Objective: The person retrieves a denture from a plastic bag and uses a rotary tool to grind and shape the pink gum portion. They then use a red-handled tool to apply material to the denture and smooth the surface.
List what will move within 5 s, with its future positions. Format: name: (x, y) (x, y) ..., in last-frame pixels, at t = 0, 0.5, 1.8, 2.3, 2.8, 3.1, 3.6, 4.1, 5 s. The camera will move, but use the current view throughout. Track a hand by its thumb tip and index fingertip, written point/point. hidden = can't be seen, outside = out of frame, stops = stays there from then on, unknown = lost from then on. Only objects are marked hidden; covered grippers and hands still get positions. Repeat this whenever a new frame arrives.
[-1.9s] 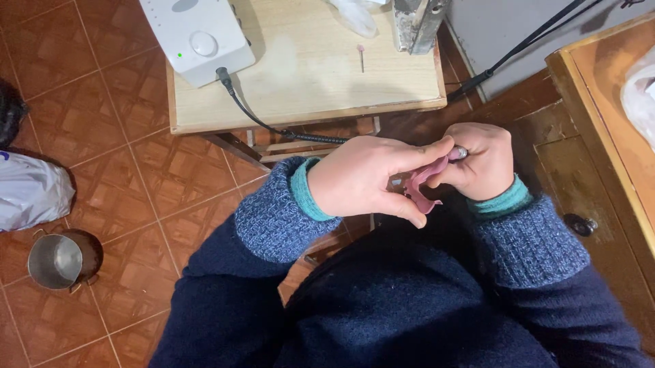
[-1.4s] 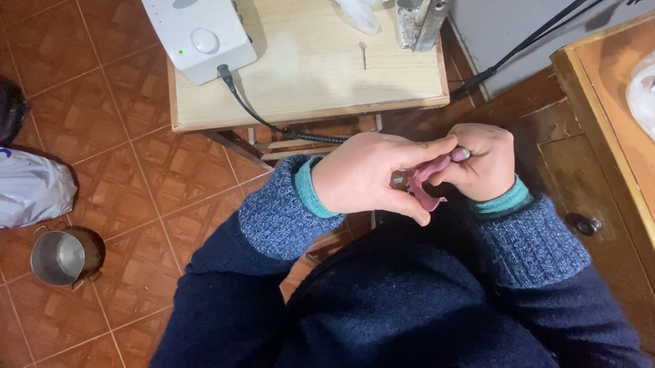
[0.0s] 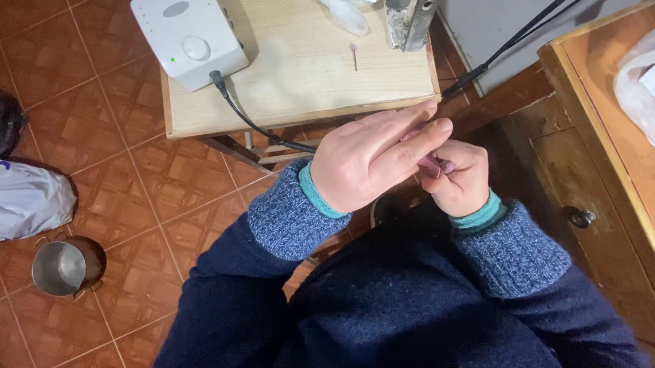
pink denture base: (429, 167) (431, 166) (427, 189) (430, 160) (433, 175) (433, 177) (428, 183) (422, 184) (450, 154)
corded rotary tool handpiece: (447, 167) (447, 165) hidden (483, 159) (461, 171) (457, 165) (459, 169) (447, 168) (449, 171)
left hand: (425, 150)/(444, 121) (426, 154)/(446, 123) (428, 197)/(462, 146) (421, 164)/(434, 126) (411, 173)/(424, 164) (410, 179)/(425, 169) (404, 183)/(419, 175) (399, 188)/(415, 178) (433, 179)/(447, 152)
right hand: (420, 170)/(417, 159) (422, 177)/(417, 157) (425, 209)/(404, 150) (445, 151)/(439, 158) (423, 184)/(443, 172) (420, 189)/(447, 169) (422, 196)/(450, 169) (416, 186)/(441, 170) (419, 186)/(422, 160)

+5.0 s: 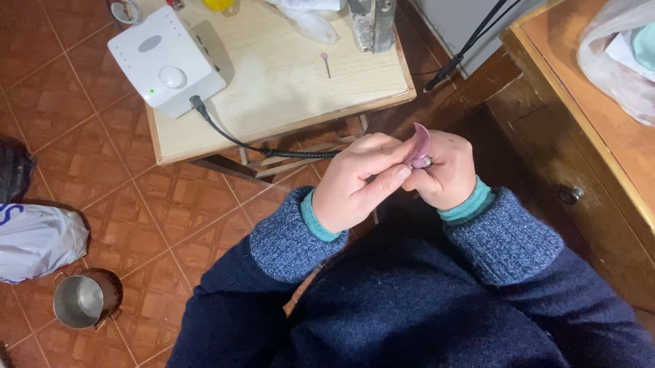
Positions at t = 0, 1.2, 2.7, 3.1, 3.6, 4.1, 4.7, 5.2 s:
pink denture base: (419, 145) (421, 157) (407, 150) (413, 156) (414, 158) (413, 159) (415, 162) (410, 152)
left hand: (405, 172)/(416, 144) (405, 182)/(421, 157) (399, 159)/(408, 139) (406, 162)/(416, 141) (406, 165)/(417, 145) (403, 166)/(414, 138) (407, 168)/(419, 148) (405, 156)/(408, 141)
right hand: (395, 180)/(399, 154) (390, 183)/(400, 166) (404, 183)/(425, 165) (394, 192)/(410, 167) (392, 190)/(410, 166) (393, 189)/(402, 166) (393, 192)/(407, 165) (391, 180)/(399, 166)

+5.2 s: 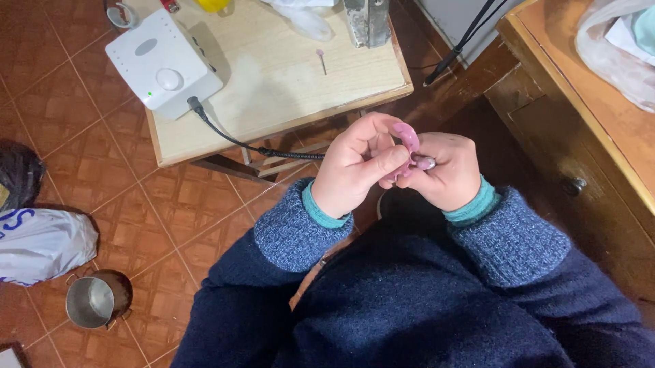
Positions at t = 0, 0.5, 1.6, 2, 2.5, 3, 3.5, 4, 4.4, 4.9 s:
pink denture base: (408, 148) (408, 149) (410, 145) (412, 142) (412, 140) (412, 138) (403, 133) (403, 127) stops
left hand: (403, 153)/(405, 137) (403, 153)/(404, 135) (405, 145)/(409, 135) (407, 141)/(413, 129) (406, 136)/(415, 127) (407, 137)/(412, 129) (403, 137)/(405, 124) (402, 135)/(398, 119) (398, 130)/(393, 117) (395, 124)/(396, 113)
right hand: (390, 177)/(398, 164) (388, 176)/(394, 164) (388, 181)/(397, 170) (388, 180)/(395, 170) (391, 175)/(392, 171) (389, 178)/(397, 167) (393, 170)/(407, 159) (388, 161)/(405, 155) (388, 157)/(410, 157) (389, 156)/(385, 161)

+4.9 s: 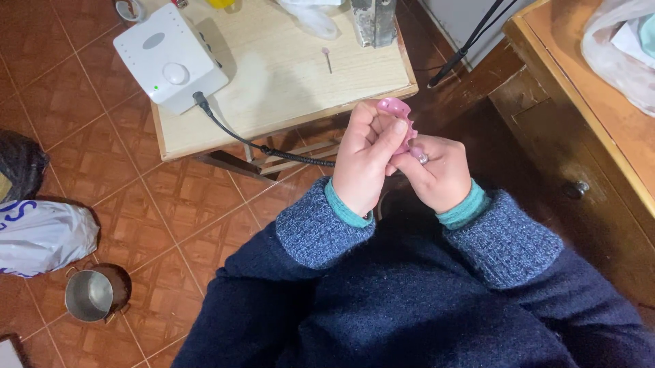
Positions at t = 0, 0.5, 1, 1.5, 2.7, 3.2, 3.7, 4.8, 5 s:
pink denture base: (403, 123) (409, 122) (410, 125) (413, 135) (414, 116) (409, 162) stops
corded rotary tool handpiece: (423, 157) (428, 153) (428, 155) (432, 159) (443, 151) (446, 159) (432, 165) stops
left hand: (400, 122)/(401, 111) (405, 127)/(397, 111) (407, 129)/(404, 115) (410, 134)/(416, 125) (407, 129)/(398, 87) (402, 164)/(408, 152) (404, 160)/(404, 147) stops
right hand: (394, 155)/(390, 160) (399, 151)/(412, 152) (394, 160)/(419, 157) (394, 167)/(423, 161) (408, 154)/(415, 150) (416, 172)/(422, 167) (402, 200)/(417, 167) (397, 200)/(421, 166) (396, 202)/(422, 167)

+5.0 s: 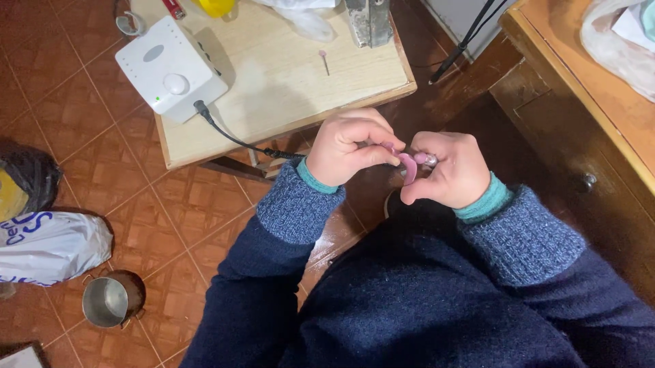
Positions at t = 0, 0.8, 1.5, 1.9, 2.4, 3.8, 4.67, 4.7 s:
pink denture base: (405, 162) (399, 179) (391, 182) (395, 178) (409, 132) (413, 140) (404, 137) (404, 137)
corded rotary tool handpiece: (430, 160) (421, 168) (419, 168) (422, 165) (437, 165) (444, 148) stops
left hand: (395, 158)/(396, 146) (391, 175)/(393, 166) (388, 180)/(387, 178) (389, 178)/(390, 175) (399, 138)/(394, 132) (404, 146)/(391, 144) (397, 142)/(382, 142) (396, 142)/(382, 142)
right hand: (395, 199)/(420, 163) (398, 209)/(415, 174) (392, 202)/(421, 171) (394, 200)/(416, 170) (403, 187)/(437, 166) (412, 161)/(438, 154) (401, 163)/(443, 144) (401, 162)/(443, 144)

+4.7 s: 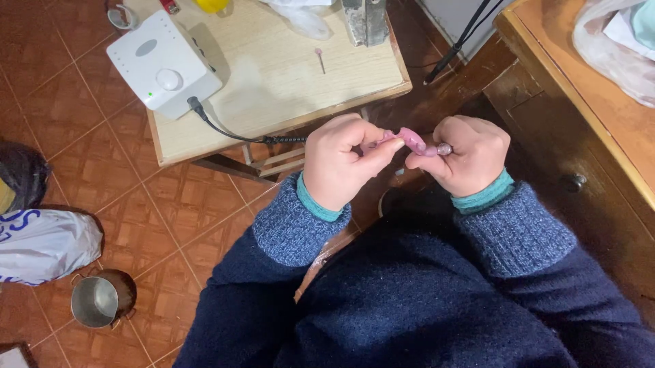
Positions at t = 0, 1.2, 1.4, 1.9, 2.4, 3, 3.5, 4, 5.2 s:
pink denture base: (405, 137) (424, 149) (422, 160) (420, 177) (420, 171) (410, 157) (398, 160) (392, 164) (396, 177)
corded rotary tool handpiece: (443, 149) (447, 157) (441, 159) (433, 164) (437, 157) (447, 147) (447, 153) (443, 151) (440, 158)
left hand: (398, 142)/(383, 142) (411, 153)/(404, 145) (411, 160)/(407, 153) (409, 177)/(410, 167) (411, 169)/(427, 136) (405, 160)/(419, 142) (408, 149)/(403, 148) (404, 155)/(396, 156) (410, 153)/(420, 155)
right hand: (400, 163)/(442, 146) (416, 164)/(438, 157) (405, 193)/(432, 162) (401, 205)/(430, 168) (402, 194)/(427, 160) (412, 173)/(439, 157) (406, 164)/(440, 150) (400, 165)/(436, 152) (403, 172)/(435, 153)

